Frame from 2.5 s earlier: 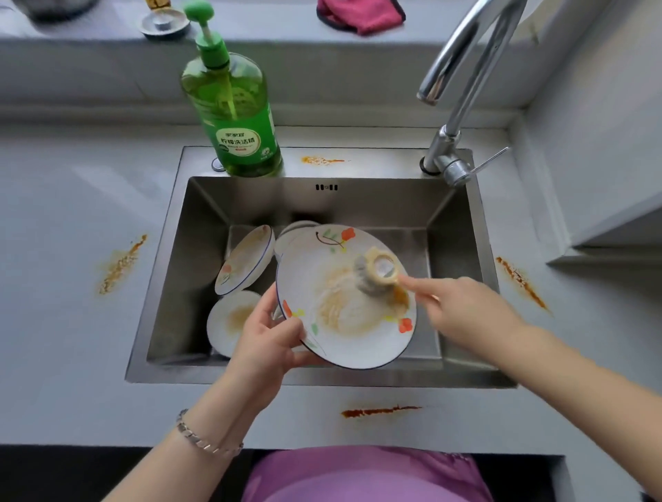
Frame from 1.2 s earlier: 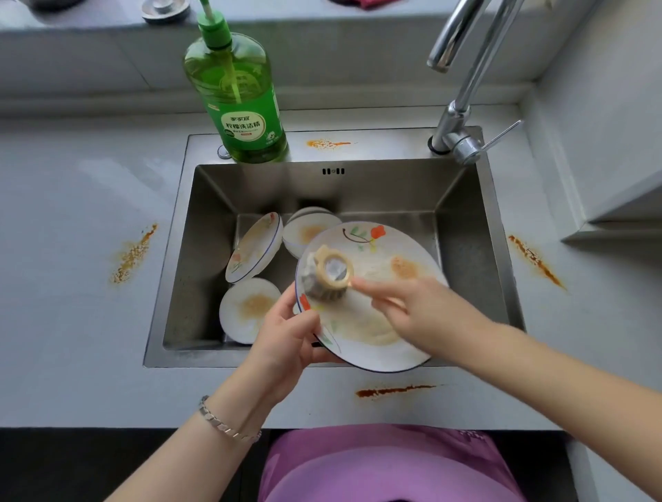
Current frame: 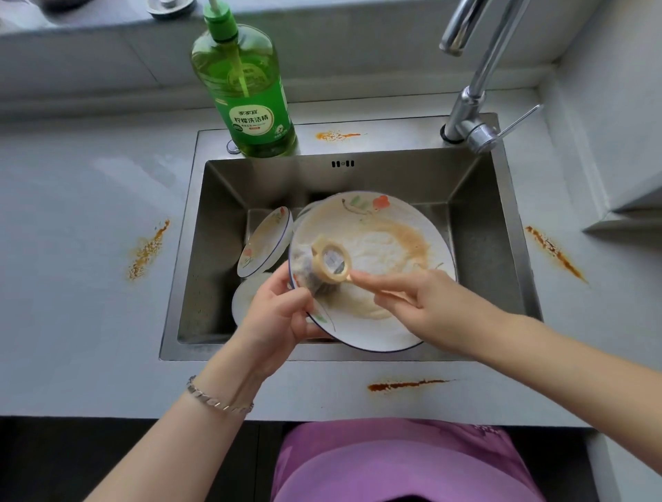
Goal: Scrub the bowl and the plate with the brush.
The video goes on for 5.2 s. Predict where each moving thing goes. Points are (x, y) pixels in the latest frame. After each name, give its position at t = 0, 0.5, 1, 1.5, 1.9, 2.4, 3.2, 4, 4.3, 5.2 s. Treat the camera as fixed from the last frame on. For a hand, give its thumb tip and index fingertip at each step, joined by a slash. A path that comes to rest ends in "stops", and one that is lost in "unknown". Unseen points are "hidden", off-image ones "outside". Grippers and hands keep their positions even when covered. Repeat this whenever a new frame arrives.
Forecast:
white plate with flower pattern: (372, 271) (351, 259) (343, 279) (341, 268) (370, 296) (337, 274) (350, 285) (360, 282) (380, 274) (400, 240)
long-handled dish brush: (350, 274) (361, 307) (420, 274) (397, 304) (369, 244) (413, 280) (403, 276) (443, 272) (469, 308) (487, 239)
left hand: (318, 306)/(333, 259) (298, 300)/(309, 250) (299, 313)/(305, 256) (293, 299)/(300, 244) (310, 317)/(320, 259) (302, 298)/(287, 240) (307, 303)/(302, 251) (314, 307)/(312, 250) (324, 309)/(326, 246) (376, 269)/(397, 215)
right hand: (368, 297)/(336, 275) (383, 321)/(352, 310) (433, 281)/(402, 270) (417, 311)/(385, 301) (391, 253)/(357, 233) (419, 288)/(393, 278) (408, 289)/(388, 277) (437, 274)/(435, 248) (442, 278)/(434, 248) (469, 182)/(453, 193)

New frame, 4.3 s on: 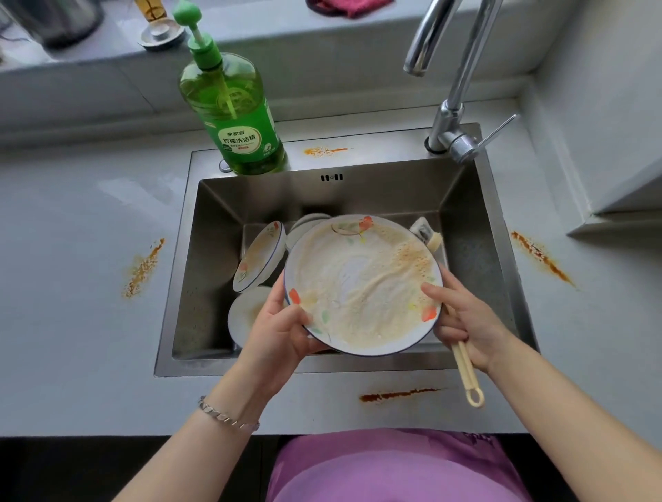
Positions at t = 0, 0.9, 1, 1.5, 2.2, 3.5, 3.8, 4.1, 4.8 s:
white plate with flower pattern: (363, 285) (376, 251) (356, 247) (334, 288) (321, 275) (325, 292) (316, 295) (315, 300) (321, 294)
long-handled dish brush: (451, 316) (464, 247) (479, 225) (385, 262) (382, 258) (380, 268) (362, 268) (352, 284) (391, 255)
left hand: (310, 321)/(309, 259) (355, 280)/(370, 228) (351, 283)/(349, 218) (337, 290)/(332, 231) (319, 275)/(292, 224) (329, 295)/(318, 253) (320, 294)/(311, 246) (317, 301)/(310, 254) (324, 292)/(307, 243)
right hand: (423, 286)/(417, 258) (442, 193)/(430, 203) (468, 201)/(458, 180) (388, 275)/(366, 245) (389, 268)/(374, 236) (384, 285)/(363, 254) (375, 287)/(344, 255) (363, 299)/(331, 272) (396, 263)/(373, 239)

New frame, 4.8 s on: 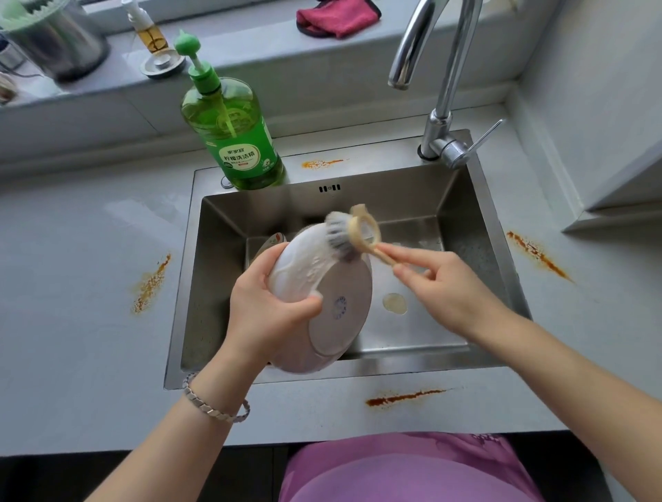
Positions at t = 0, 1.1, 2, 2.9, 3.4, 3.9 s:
white plate with flower pattern: (321, 298) (315, 293) (289, 250) (282, 251) (308, 269) (304, 271)
long-handled dish brush: (387, 258) (393, 261) (386, 289) (374, 295) (411, 278) (388, 302)
left hand: (324, 296)/(306, 250) (313, 288)/(285, 248) (276, 236)/(227, 223) (270, 233)/(216, 230) (282, 261)/(249, 233) (298, 262)/(255, 226)
right hand: (392, 265)/(369, 243) (399, 261)/(380, 242) (383, 295)/(369, 271) (375, 306)/(357, 279) (416, 284)/(401, 265) (390, 311)/(368, 286)

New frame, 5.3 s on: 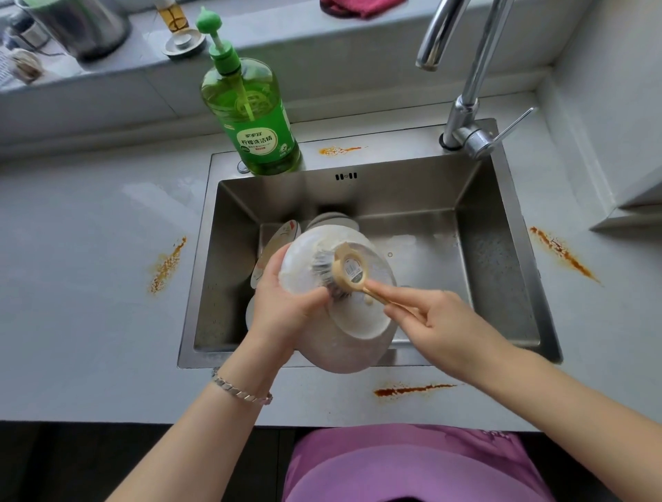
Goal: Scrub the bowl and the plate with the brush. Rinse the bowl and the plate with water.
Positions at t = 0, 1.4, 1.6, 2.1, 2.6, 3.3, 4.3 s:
white plate with flower pattern: (337, 299) (330, 275) (348, 258) (375, 221) (373, 214) (352, 230) (322, 252)
long-handled dish brush: (376, 295) (421, 287) (483, 225) (514, 119) (521, 128) (470, 160) (406, 202)
left hand: (338, 287)/(305, 241) (327, 265)/(300, 221) (348, 246)/(326, 199) (377, 219)/(364, 165) (375, 209)/(360, 162) (353, 223)/(334, 178) (322, 241)/(297, 202)
right hand: (380, 305)/(356, 280) (416, 294)/(407, 279) (469, 247)/(496, 252) (496, 139)/(500, 139) (502, 148)/(505, 149) (439, 189)/(436, 161) (379, 164)/(368, 160)

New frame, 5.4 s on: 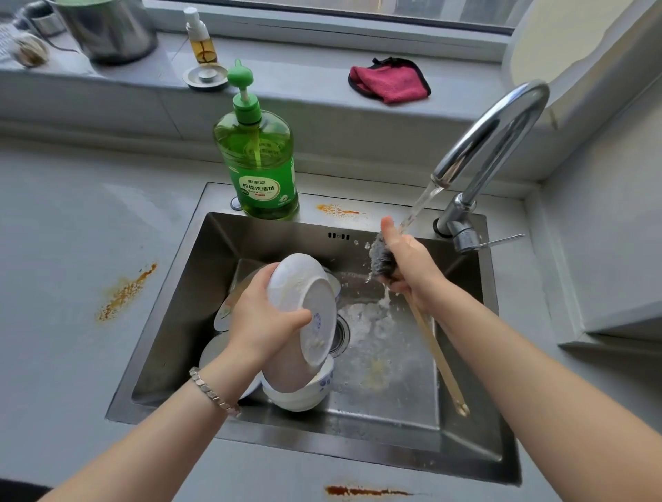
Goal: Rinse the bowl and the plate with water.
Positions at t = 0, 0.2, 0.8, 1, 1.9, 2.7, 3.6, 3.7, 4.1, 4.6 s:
white plate with flower pattern: (300, 322) (302, 322) (306, 327) (315, 340) (370, 338) (376, 293) (350, 259) (355, 262) (382, 281) (395, 285)
long-handled dish brush: (416, 313) (412, 307) (437, 324) (492, 338) (568, 342) (547, 346) stops
left hand: (305, 310)/(288, 263) (307, 311)/(289, 262) (312, 315)/(294, 266) (321, 326)/(307, 279) (369, 326)/(367, 284) (365, 296)/(347, 271) (347, 254)/(323, 229) (351, 250)/(322, 229) (369, 272)/(347, 247) (332, 276)/(333, 284)
right hand: (379, 215)/(381, 251) (382, 238)/(378, 250) (383, 296)/(381, 277) (408, 313)/(411, 274) (490, 312)/(508, 290) (404, 260)/(413, 242) (369, 257)/(387, 231) (346, 280)/(359, 241) (432, 271)/(418, 277) (404, 291)/(433, 268)

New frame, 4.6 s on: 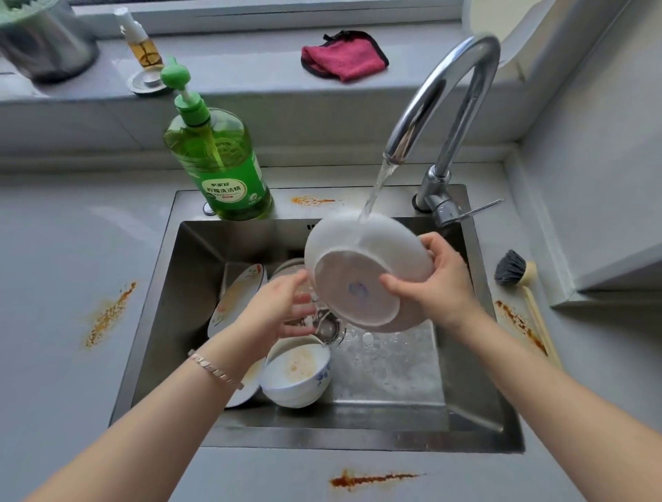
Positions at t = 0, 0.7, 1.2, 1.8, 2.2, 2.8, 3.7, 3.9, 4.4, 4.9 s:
white plate with flower pattern: (369, 272) (344, 294) (348, 289) (365, 288) (357, 275) (339, 313) (263, 269) (323, 277) (365, 305) (422, 341)
left hand: (307, 272)/(311, 278) (297, 273)/(313, 269) (296, 267)/(313, 262) (306, 268)/(314, 269) (300, 289)/(303, 273) (285, 311)/(292, 314) (211, 270)/(214, 257) (272, 278)/(275, 267) (305, 319)/(303, 306) (314, 354)/(321, 347)
right hand: (379, 277)/(405, 249) (342, 295)/(357, 257) (320, 289)/(309, 252) (416, 283)/(403, 280) (408, 267)/(397, 258) (384, 299)/(371, 298) (315, 249)/(307, 245) (372, 260)/(362, 258) (407, 276)/(389, 276) (439, 310)/(438, 297)

